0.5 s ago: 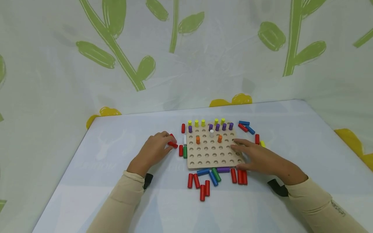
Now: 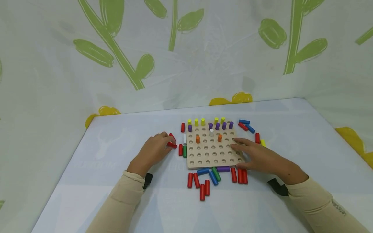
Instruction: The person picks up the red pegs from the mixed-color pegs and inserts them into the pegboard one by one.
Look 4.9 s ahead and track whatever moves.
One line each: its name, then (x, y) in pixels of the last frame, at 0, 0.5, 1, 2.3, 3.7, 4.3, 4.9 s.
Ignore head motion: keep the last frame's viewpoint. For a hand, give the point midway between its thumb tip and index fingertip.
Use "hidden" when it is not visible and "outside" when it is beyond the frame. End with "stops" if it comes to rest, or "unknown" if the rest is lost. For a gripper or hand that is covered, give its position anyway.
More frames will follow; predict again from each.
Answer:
red wooden peg: (173, 146) (172, 148) (176, 144) (190, 151) (190, 153) stops
left hand: (172, 149) (172, 151) (177, 147) (192, 154) (192, 156) (180, 143) (173, 132)

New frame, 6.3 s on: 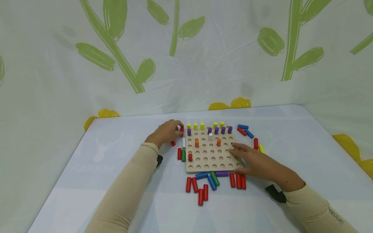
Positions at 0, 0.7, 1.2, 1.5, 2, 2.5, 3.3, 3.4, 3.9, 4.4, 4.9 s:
red wooden peg: (182, 131) (179, 127) (182, 142) (183, 153) (187, 161) (189, 163) stops
left hand: (182, 132) (180, 129) (183, 144) (185, 155) (189, 165) (190, 168) (192, 169) (192, 169) (192, 169) (191, 161) (180, 140)

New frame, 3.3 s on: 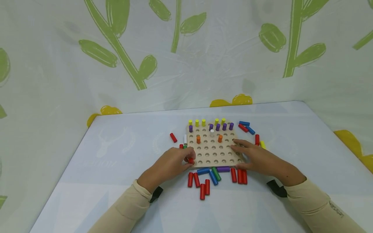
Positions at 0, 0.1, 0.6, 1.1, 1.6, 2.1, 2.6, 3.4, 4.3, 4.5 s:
left hand: (193, 165) (194, 165) (194, 164) (193, 157) (181, 137) (175, 135) stops

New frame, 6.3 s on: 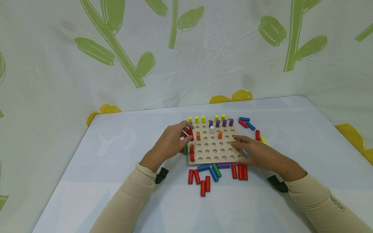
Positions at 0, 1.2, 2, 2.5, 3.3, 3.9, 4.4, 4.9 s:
red wooden peg: (191, 134) (199, 147) stops
left hand: (192, 135) (200, 147) (200, 150) (202, 152) (187, 139) (181, 143) (182, 146) (182, 147)

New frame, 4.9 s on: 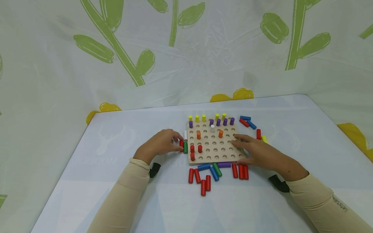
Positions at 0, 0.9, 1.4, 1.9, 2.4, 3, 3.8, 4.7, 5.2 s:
red wooden peg: (181, 145) (181, 145) (181, 146) (180, 143) (185, 141) (193, 145) (198, 152) (199, 156) (199, 156)
left hand: (182, 146) (182, 148) (182, 149) (182, 146) (187, 143) (194, 148) (199, 157) stops

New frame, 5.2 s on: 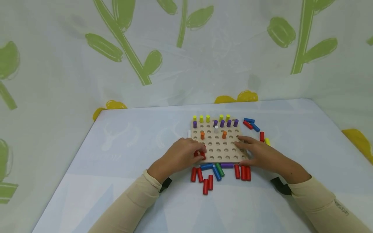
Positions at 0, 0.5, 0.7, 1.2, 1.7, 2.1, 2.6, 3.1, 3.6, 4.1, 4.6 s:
red wooden peg: (194, 175) (194, 175) (194, 175) (194, 175) (194, 175) (194, 175) (194, 173) (194, 173) (193, 172) (195, 170) (204, 163)
left hand: (203, 159) (203, 157) (203, 155) (198, 165) (195, 173) (195, 176) (195, 176) (194, 177) (194, 177) (196, 174) (205, 164)

